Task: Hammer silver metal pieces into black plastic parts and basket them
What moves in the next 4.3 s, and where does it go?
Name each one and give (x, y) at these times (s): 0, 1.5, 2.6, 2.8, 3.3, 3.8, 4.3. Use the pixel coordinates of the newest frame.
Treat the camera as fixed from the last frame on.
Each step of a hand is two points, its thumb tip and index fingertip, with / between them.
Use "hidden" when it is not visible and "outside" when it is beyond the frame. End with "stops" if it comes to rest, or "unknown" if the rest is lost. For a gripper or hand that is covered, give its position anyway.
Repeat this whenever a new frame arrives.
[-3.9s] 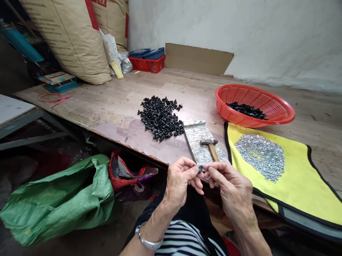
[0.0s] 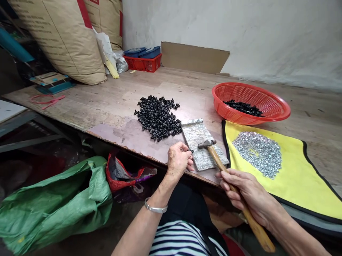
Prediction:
wooden-handled hammer: (229, 181) (235, 164) (221, 168) (215, 167) (219, 166) (223, 174) (220, 174)
small black plastic part: (191, 151) (191, 150) (190, 150) (189, 151) (189, 151) (188, 154) (189, 171)
left hand: (192, 153)/(189, 151) (193, 153)/(189, 152) (191, 153)/(188, 152) (191, 153)/(188, 152) (191, 153)/(188, 151) (191, 155)/(187, 156) (190, 174)/(188, 177)
right hand: (220, 173)/(223, 180) (233, 176)/(234, 159) (218, 178)/(218, 165) (220, 177)/(222, 164) (215, 176)/(217, 163) (214, 170)/(215, 159) (206, 173)/(201, 169)

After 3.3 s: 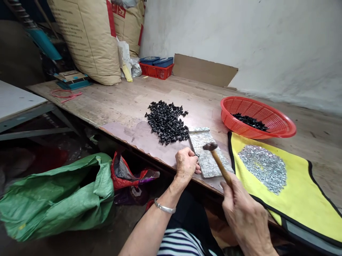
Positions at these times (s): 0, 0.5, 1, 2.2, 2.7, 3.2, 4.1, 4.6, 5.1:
wooden-handled hammer: (225, 174) (228, 184) (218, 159) stops
small black plastic part: (197, 156) (196, 158) (198, 174) hidden hidden hidden hidden hidden hidden
small black plastic part: hidden hidden hidden hidden hidden (181, 142) (208, 172) (206, 175) (205, 174)
left hand: (197, 158)/(195, 156) (200, 160)/(195, 160) (199, 177)/(197, 179) (181, 156)/(182, 157) (182, 137)/(182, 139) (184, 141)/(178, 142) (210, 171)/(204, 171) (210, 175)/(205, 174) (209, 176)/(205, 175)
right hand: (222, 182)/(224, 170) (221, 176)/(221, 167) (214, 177)/(208, 174) unknown

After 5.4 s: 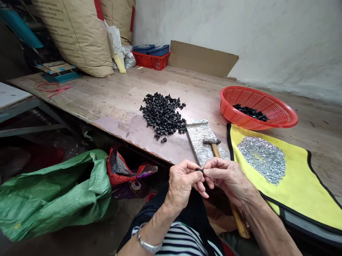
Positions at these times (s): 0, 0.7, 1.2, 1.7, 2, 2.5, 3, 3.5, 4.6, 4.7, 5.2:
wooden-handled hammer: (216, 152) (216, 152) (225, 172) (232, 169) (229, 170) (226, 169) (216, 169) (226, 166) (224, 171) (225, 175) (234, 175)
small black plastic part: (201, 170) (202, 166) (195, 153) (196, 151) (195, 152) (195, 151) (194, 152) (195, 151) (194, 151) (194, 155) (201, 172)
left hand: (206, 172)/(201, 171) (207, 168)/(201, 166) (199, 153)/(192, 152) (196, 153)/(194, 150) (196, 154)/(193, 151) (196, 153)/(194, 152) (196, 154)/(193, 151) (197, 153)/(194, 152) (197, 153)/(193, 152) (198, 156)/(191, 157) (204, 174)/(200, 174)
right hand: (204, 171)/(206, 172) (204, 167)/(207, 168) (216, 172)/(229, 179) (223, 171)/(227, 179) (227, 175)/(226, 174) (225, 176)/(222, 172) (225, 175)/(222, 165) (225, 175)/(224, 163) (218, 171)/(216, 161) (219, 166)/(217, 159) (206, 170)/(206, 182)

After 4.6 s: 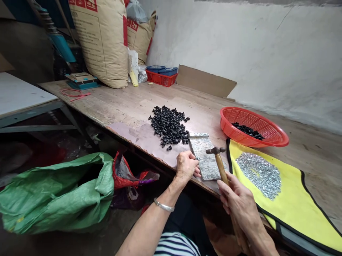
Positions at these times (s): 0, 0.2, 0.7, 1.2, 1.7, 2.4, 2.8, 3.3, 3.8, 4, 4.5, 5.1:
wooden-handled hammer: (224, 179) (225, 183) (233, 182) stops
small black plastic part: (197, 159) (198, 163) (204, 178) (244, 143) hidden hidden hidden hidden hidden hidden hidden hidden
small black plastic part: (169, 148) (169, 148) (169, 148) (169, 148) (177, 152) (194, 162) (204, 171) (201, 173) (200, 174) (202, 176) (201, 177) (202, 164)
left hand: (201, 161)/(197, 161) (202, 164)/(195, 164) (207, 179)/(203, 179) (183, 162)/(183, 159) (174, 148)/(173, 149) (196, 161)/(189, 163) (207, 170)/(204, 165) (207, 174)/(201, 173) (206, 177)/(203, 176) (208, 178)/(205, 177) (208, 179)/(204, 178) (206, 166)/(201, 165)
right hand: (219, 179)/(217, 171) (220, 175)/(218, 169) (209, 175)/(208, 188) (233, 148)/(232, 154) unknown

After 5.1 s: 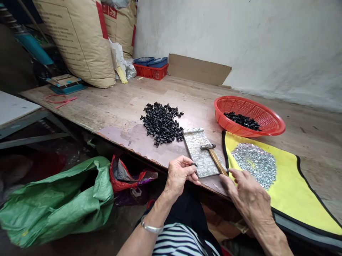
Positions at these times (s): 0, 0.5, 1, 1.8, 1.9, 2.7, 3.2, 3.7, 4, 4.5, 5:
wooden-handled hammer: (221, 169) (226, 180) (218, 176) (221, 175) (221, 173) (213, 176) (225, 187) (222, 183) (217, 176) (220, 185) (220, 185)
small black plastic part: (194, 164) (191, 156) (191, 156) (191, 157) (190, 156) (190, 156) (190, 154) (180, 149) (177, 148) (181, 153) (179, 152)
left hand: (198, 167)/(194, 165) (193, 160)/(191, 157) (192, 160)/(191, 156) (194, 158)/(191, 157) (194, 158)/(191, 157) (194, 158)/(190, 156) (193, 158)/(191, 156) (184, 150)/(177, 149) (181, 149)/(175, 148) (183, 155)/(179, 153) (182, 153)/(176, 151)
right hand: (222, 174)/(224, 172) (219, 175)/(220, 178) (219, 183)/(220, 183) (222, 181)/(221, 173) (221, 182)/(221, 172) (216, 183)/(215, 173) (218, 183)/(219, 168) (216, 178)/(211, 169) (217, 176)/(215, 175) (251, 164)/(249, 168) (254, 168)/(252, 170)

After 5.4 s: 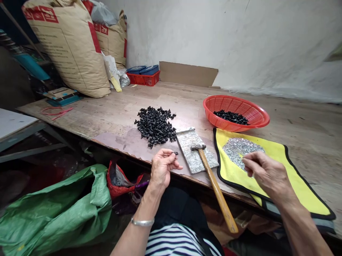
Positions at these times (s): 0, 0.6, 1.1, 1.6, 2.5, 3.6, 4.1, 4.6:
wooden-handled hammer: (213, 179) (213, 179) (213, 179) (213, 179) (212, 180) (209, 165) (203, 163) (214, 156)
small black plastic part: (175, 153) (195, 171) (193, 172) (192, 173) (187, 166) (184, 153) stops
left hand: (178, 153)/(172, 152) (203, 174)/(195, 172) (197, 173)/(193, 173) (196, 175)/(193, 175) (190, 166)/(185, 166) (184, 155)/(182, 153) stops
right hand: (241, 159)/(241, 162) (199, 170)/(199, 170) (195, 170)/(197, 170) (195, 174)/(197, 174) (205, 167)/(205, 168) (207, 167)/(206, 168) (202, 169)/(201, 169) (209, 161)/(206, 150)

